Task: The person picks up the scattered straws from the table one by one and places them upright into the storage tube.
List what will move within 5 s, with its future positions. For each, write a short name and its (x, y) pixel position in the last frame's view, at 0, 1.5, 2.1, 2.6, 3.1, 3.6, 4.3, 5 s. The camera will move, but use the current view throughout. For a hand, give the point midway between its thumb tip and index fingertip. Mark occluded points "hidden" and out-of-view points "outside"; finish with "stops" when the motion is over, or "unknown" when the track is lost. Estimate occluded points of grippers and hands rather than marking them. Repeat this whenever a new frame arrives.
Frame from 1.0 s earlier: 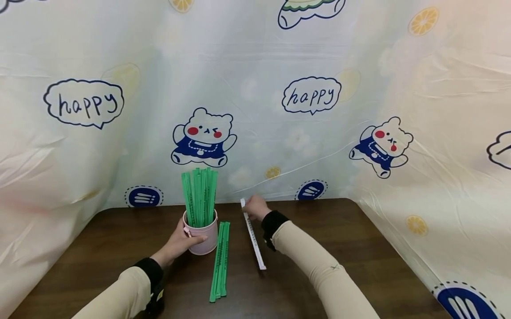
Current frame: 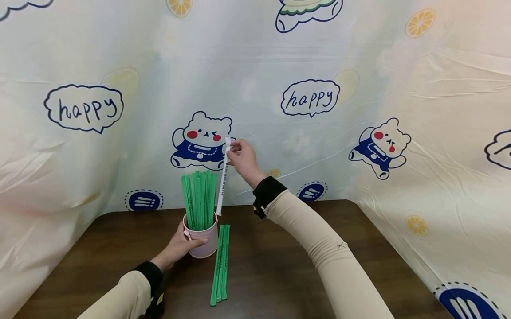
white paper-wrapped straw: (224, 176) (212, 204) stops
green paper-wrapped straw: (226, 262) (226, 262) (226, 262) (226, 262) (227, 262) (239, 258) (248, 209) (218, 173)
right hand: (221, 149) (205, 189) (211, 193) (220, 228) (223, 238) (224, 237) (234, 187) (212, 153)

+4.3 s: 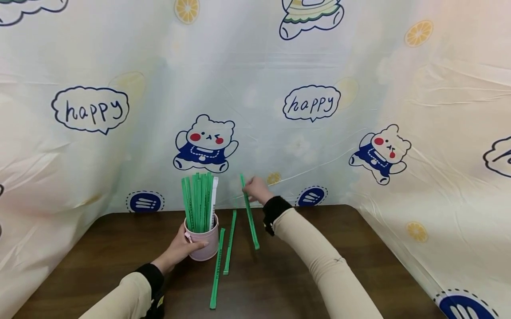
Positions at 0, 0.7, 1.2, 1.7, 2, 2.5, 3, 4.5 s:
green paper-wrapped straw: (249, 212) (220, 175) (215, 190) (213, 202) (213, 207) stops
green paper-wrapped straw: (231, 242) (231, 242) (231, 242) (231, 242) (231, 242) (231, 242) (231, 242) (244, 214)
right hand: (235, 190) (215, 156) (208, 174) (207, 188) (206, 197) (207, 197) (220, 208) (234, 203)

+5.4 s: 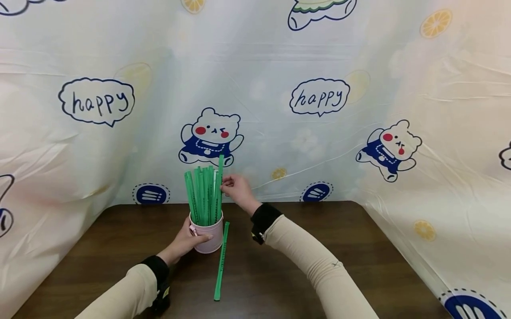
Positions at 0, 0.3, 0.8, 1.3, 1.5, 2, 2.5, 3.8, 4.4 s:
green paper-wrapped straw: (219, 190) (215, 199) (216, 202) hidden hidden hidden hidden hidden hidden
green paper-wrapped straw: (222, 261) (222, 261) (222, 261) (222, 261) (222, 261) (222, 261) (226, 261) (248, 230) (228, 173)
right hand: (213, 185) (208, 195) (208, 202) (211, 203) (218, 200) (223, 221) (220, 234) (234, 204) (227, 150)

